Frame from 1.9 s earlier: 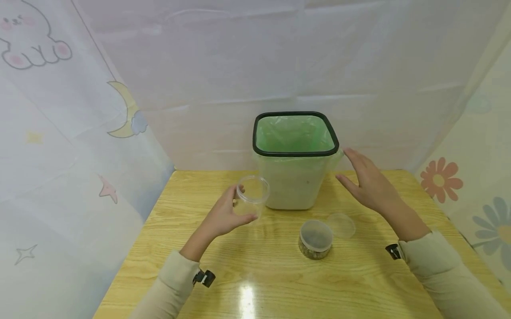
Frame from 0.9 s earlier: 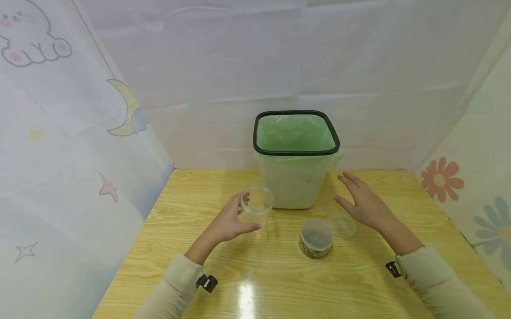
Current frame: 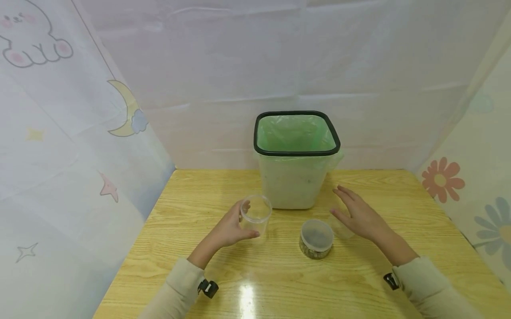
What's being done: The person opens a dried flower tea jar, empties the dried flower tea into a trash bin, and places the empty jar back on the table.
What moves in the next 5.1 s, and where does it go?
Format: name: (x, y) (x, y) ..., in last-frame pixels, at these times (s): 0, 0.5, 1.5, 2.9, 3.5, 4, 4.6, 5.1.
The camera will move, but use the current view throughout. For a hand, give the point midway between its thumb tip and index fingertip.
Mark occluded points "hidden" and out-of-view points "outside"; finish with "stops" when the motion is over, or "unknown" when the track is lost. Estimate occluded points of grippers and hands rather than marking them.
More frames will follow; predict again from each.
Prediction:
left hand: (260, 217) (259, 218) (259, 222) (259, 223) (259, 224) (256, 228) (251, 233) (247, 230)

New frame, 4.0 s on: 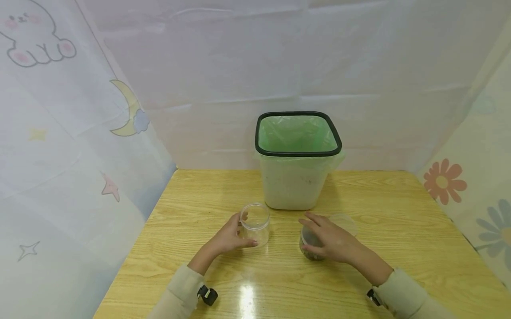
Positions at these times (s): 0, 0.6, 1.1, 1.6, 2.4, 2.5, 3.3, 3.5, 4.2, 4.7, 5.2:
lidded jar of dried flower tea: (316, 240) (316, 239) (314, 233) (311, 226) (305, 222) (304, 222) (300, 219) (299, 219) (294, 220) (293, 221) (293, 224)
left hand: (257, 228) (252, 233) (248, 231) (248, 223) (266, 219) (270, 220) (293, 220) (297, 221) (303, 222) (303, 221) (304, 225)
right hand: (306, 235) (306, 235) (305, 229) (303, 223) (297, 217) (297, 217) (294, 214) (293, 215) (289, 219) (287, 219) (288, 224)

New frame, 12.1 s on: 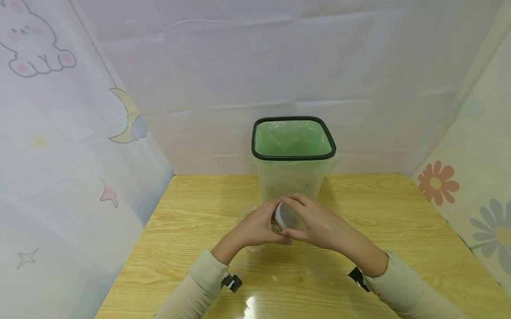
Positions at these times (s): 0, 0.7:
right hand: (288, 216) (286, 228)

